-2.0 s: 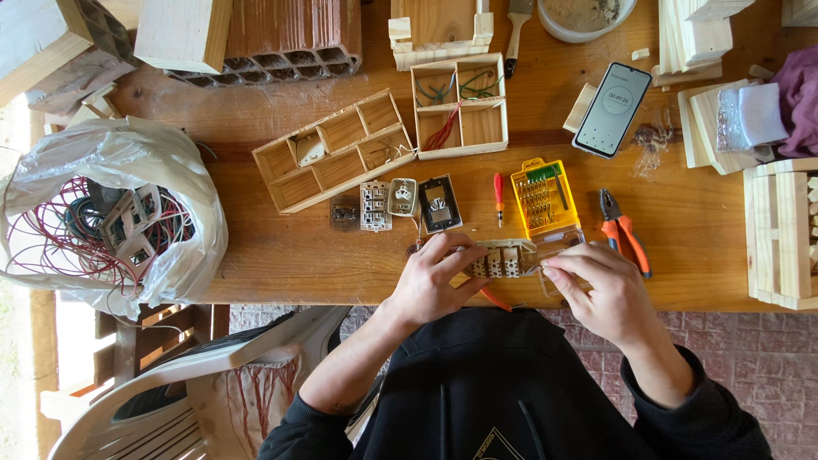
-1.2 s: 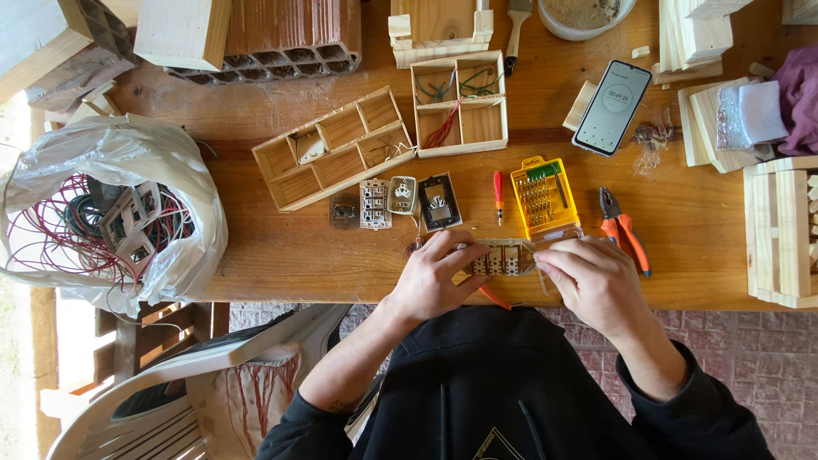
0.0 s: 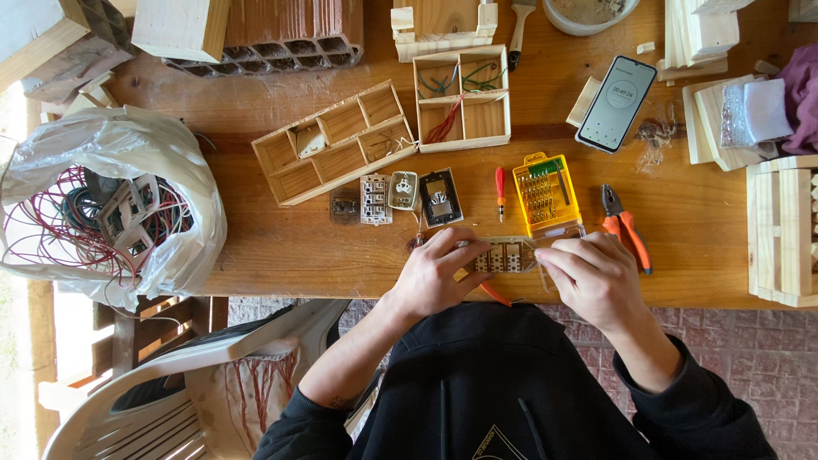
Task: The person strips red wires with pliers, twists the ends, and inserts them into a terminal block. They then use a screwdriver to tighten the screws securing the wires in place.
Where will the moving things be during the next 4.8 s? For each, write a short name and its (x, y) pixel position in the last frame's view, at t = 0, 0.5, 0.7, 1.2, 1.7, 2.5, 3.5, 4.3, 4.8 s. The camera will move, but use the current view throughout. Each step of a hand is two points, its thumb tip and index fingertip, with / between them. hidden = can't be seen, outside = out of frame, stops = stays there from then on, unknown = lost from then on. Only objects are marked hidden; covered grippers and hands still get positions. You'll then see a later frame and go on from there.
beige socket terminal block: (498, 256) (497, 256) (497, 257) (500, 258) (490, 240) (484, 201) (474, 203) stops
short thin wire: (536, 261) (533, 262) (532, 264) (535, 265) (556, 242) (570, 242) (503, 253) (495, 266) (491, 241)
left hand: (487, 273)/(487, 247) (488, 272)/(488, 247) (488, 274)/(488, 248) (488, 277)/(491, 247) (480, 258)/(480, 230) (506, 217)/(500, 201) (499, 265)/(503, 265) (480, 271)/(474, 271) (473, 248)/(476, 240)
right hand: (542, 254)/(539, 252) (538, 257)/(534, 254) (538, 258)/(534, 256) (540, 256)/(536, 258) (566, 243)/(562, 242) (579, 247)/(572, 245) (515, 248)/(505, 254) (507, 256)/(522, 287) (503, 238)/(507, 231)

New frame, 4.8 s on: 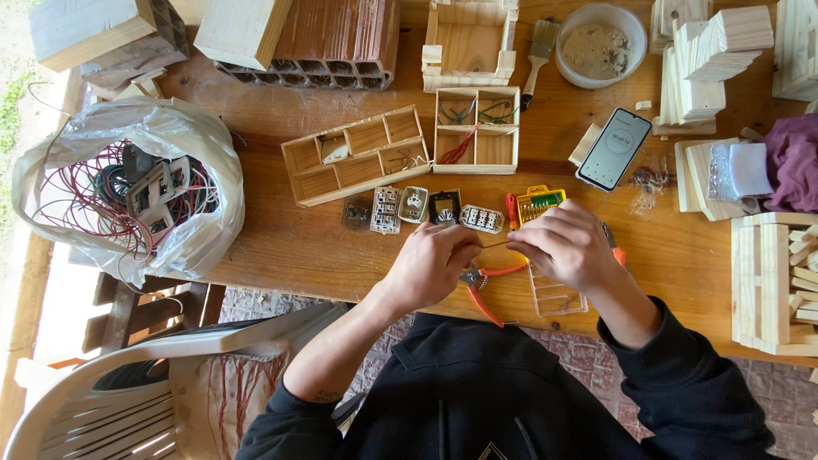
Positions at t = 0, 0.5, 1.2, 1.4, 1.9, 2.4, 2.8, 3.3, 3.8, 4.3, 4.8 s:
beige socket terminal block: (482, 218) (482, 218) (482, 218) (482, 218) (482, 218) (482, 218) (482, 218) (482, 218) (484, 221) (498, 235) (494, 248)
short thin wire: (496, 244) (488, 239) (489, 223) (494, 225) (495, 226) (496, 226) (495, 220) (495, 214) (569, 252) (564, 256) (544, 256)
left hand: (479, 248)/(482, 242) (479, 244)/(477, 239) (474, 221)/(471, 218) (477, 226)/(473, 222) (467, 212)/(464, 208) (483, 228)/(477, 224) (462, 216)/(461, 217) (493, 221)/(496, 220) (475, 236)/(486, 208) (495, 262)/(497, 222) (489, 270)/(493, 233)
right hand: (507, 242)/(511, 236) (533, 224)/(534, 239) (498, 220)/(505, 218) (507, 221)/(513, 224) (530, 210)/(532, 211) (504, 225)/(508, 226) (568, 200)/(556, 220) (490, 240)/(498, 228) (564, 258)/(572, 249) (577, 261)/(576, 255) (559, 256)/(562, 252)

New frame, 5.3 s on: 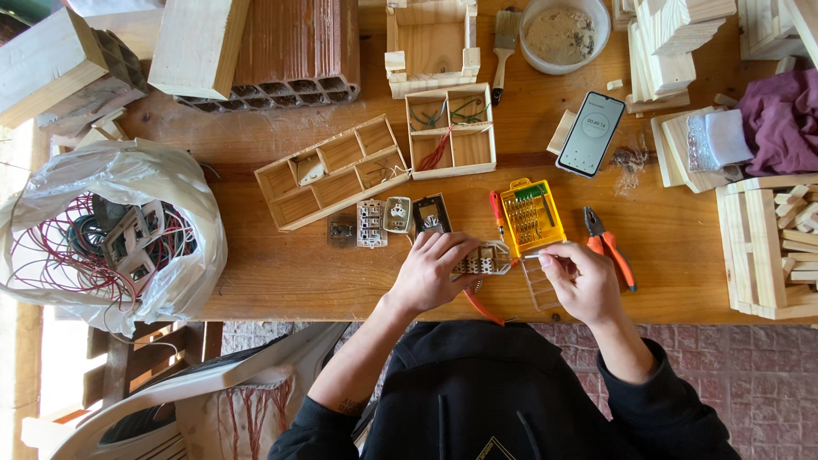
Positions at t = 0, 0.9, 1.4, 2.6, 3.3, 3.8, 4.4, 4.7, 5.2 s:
left hand: (480, 277)/(478, 241) (478, 278)/(479, 242) (477, 279)/(479, 243) (483, 282)/(484, 248) (485, 283)/(487, 245) (492, 287)/(493, 250) (487, 285)/(489, 252) (492, 282)/(494, 250) (495, 283)/(494, 249)
right hand: (542, 255)/(545, 252) (537, 254)/(540, 252) (534, 256)/(536, 254) (528, 261)/(527, 258) (522, 259)/(522, 254) (524, 260)/(523, 257) (518, 264)/(519, 262) (521, 260)/(522, 259) (515, 261)/(504, 236)

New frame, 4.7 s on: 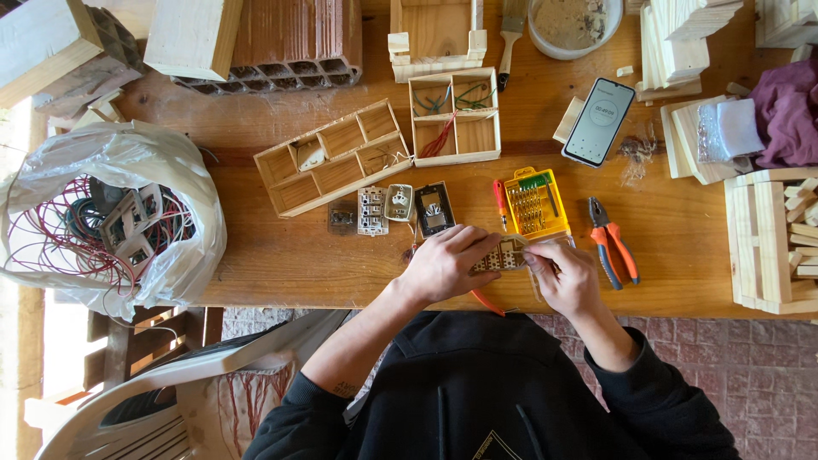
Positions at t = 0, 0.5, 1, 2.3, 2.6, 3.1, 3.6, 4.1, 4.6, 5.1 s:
beige socket terminal block: (496, 256) (499, 250) (502, 251) (417, 228) (384, 232) (415, 240) (439, 247) stops
red-handled screwdriver: (500, 202) (500, 202) (500, 202) (500, 202) (493, 198) (473, 190) (499, 251) (457, 281) (458, 273) (452, 270)
left hand: (496, 273)/(499, 240) (500, 273)/(499, 239) (495, 278)/(494, 252) (429, 243)/(414, 208) (395, 241)/(378, 209) (427, 261)/(411, 220) (444, 262)/(435, 222) (457, 258)/(434, 216) stops
right hand: (526, 251)/(527, 249) (520, 252)/(509, 227) (517, 250)/(510, 232) (484, 249)/(495, 239) (494, 212)/(502, 201) (482, 199)/(493, 187) (517, 257)/(513, 246) (475, 284)/(485, 283) (482, 274)/(494, 272) (475, 269)/(487, 269)

